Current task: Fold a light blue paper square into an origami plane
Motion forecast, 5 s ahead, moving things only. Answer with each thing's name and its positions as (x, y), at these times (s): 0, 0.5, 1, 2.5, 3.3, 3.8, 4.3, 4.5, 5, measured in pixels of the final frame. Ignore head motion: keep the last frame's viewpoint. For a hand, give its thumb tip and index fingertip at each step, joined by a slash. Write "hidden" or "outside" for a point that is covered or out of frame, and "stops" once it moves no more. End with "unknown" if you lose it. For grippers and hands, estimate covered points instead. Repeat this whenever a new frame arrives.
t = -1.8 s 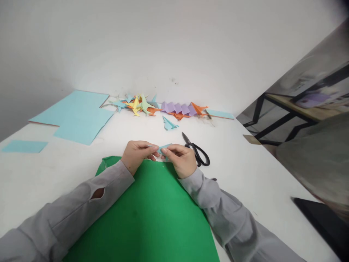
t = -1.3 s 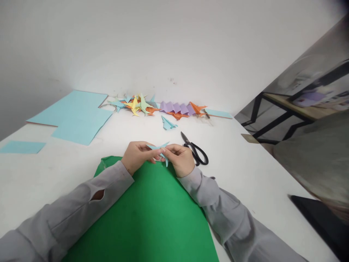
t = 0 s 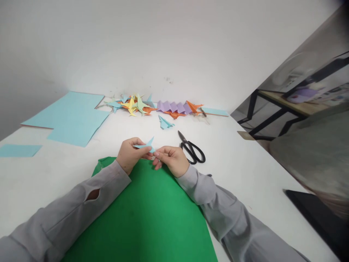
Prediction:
left hand: (155, 149)/(145, 147) (156, 150)/(153, 150) (159, 151)/(153, 154) (155, 149)/(150, 152) (156, 151)/(151, 150) (156, 150)/(149, 151) (156, 151)/(150, 153) (157, 153)/(149, 155) (156, 148)/(151, 149)

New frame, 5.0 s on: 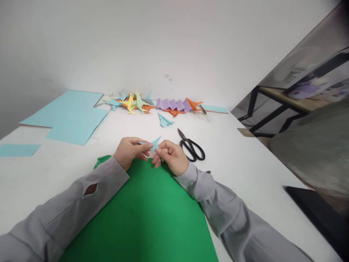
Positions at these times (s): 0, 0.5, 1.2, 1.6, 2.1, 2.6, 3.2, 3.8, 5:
left hand: (155, 146)/(151, 147) (153, 140)/(149, 149) (157, 149)/(154, 149) (149, 138)/(148, 140) (155, 146)/(154, 137) (155, 147)/(155, 135) (156, 150)/(153, 149) stops
right hand: (155, 149)/(159, 151) (156, 148)/(160, 151) (156, 150)/(158, 150) (160, 145)/(160, 143) (156, 150)/(158, 142) (157, 149)/(157, 141) (154, 152)/(159, 147) (155, 151)/(157, 150) (159, 151)/(157, 146)

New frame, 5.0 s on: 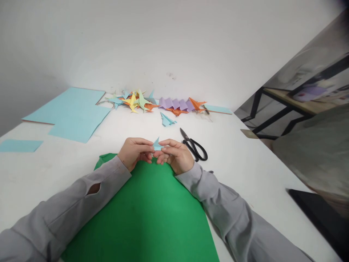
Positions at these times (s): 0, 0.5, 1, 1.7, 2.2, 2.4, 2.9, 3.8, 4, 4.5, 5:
left hand: (157, 149)/(154, 146) (158, 148)/(155, 144) (155, 148)/(156, 145) (160, 148)/(158, 149) (160, 148)/(152, 137) (159, 144)/(152, 136) (160, 147)/(153, 140) (161, 147)/(154, 144) (160, 147)/(155, 144) (157, 145)/(154, 147) (154, 148)/(153, 149)
right hand: (161, 150)/(160, 145) (161, 149)/(161, 145) (162, 149)/(160, 146) (161, 150)/(159, 148) (160, 148)/(157, 147) (161, 146)/(158, 145) (160, 147)/(159, 143) (160, 146)/(162, 143) (158, 147)/(161, 147) (160, 146)/(161, 152) (158, 151)/(163, 156)

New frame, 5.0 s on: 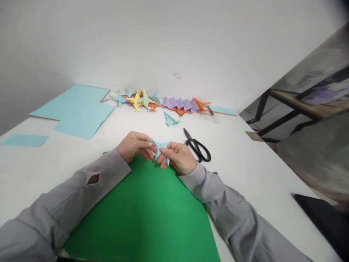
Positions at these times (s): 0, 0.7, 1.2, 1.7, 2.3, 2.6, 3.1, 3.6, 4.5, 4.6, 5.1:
left hand: (156, 145)/(155, 147) (156, 146)/(153, 150) (154, 148)/(152, 151) (160, 142)/(158, 142) (160, 141)/(158, 145) (164, 146)/(160, 152) (165, 153)/(162, 153) (163, 154)/(160, 154) (163, 150)/(159, 150) (163, 147)/(159, 151) (162, 150)/(159, 153)
right hand: (160, 149)/(165, 154) (160, 149)/(160, 153) (159, 152)/(161, 142) (162, 146)/(162, 142) (165, 150)/(161, 145) (164, 153)/(160, 152) (161, 155)/(166, 149) (161, 151)/(163, 148) (159, 150)/(163, 151) stops

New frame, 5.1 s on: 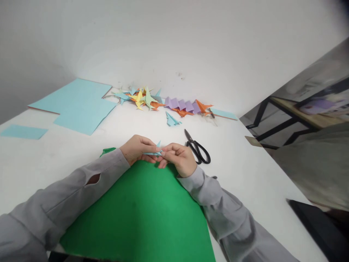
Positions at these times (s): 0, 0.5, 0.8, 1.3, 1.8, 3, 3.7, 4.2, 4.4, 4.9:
light blue origami plane: (158, 151) (159, 149) (159, 149) (160, 149) (163, 147) (163, 146) (165, 146) (162, 149) stops
left hand: (163, 150)/(160, 153) (165, 155)/(158, 152) (165, 154)/(159, 149) (164, 153)/(157, 147) (162, 145)/(159, 143) (157, 146)/(155, 148) (164, 144)/(158, 151) (161, 150)/(156, 154) (163, 152)/(159, 154) (164, 149)/(159, 155)
right hand: (160, 153)/(161, 153) (161, 152)/(163, 152) (161, 151)/(164, 151) (161, 150)/(164, 151) (164, 147)/(165, 148) (164, 146)/(166, 150) (163, 148)/(167, 149) (162, 150)/(165, 150) stops

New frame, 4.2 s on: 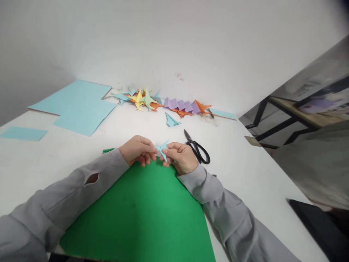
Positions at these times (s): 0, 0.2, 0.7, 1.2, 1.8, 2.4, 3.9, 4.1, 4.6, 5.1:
left hand: (160, 151)/(155, 155) (162, 153)/(158, 154) (163, 149)/(159, 156) (160, 154)/(159, 156) (154, 152)/(154, 156) (160, 149)/(156, 149) (158, 145)/(156, 149) (160, 143)/(156, 150) (159, 149)/(155, 156) (157, 150)/(156, 156)

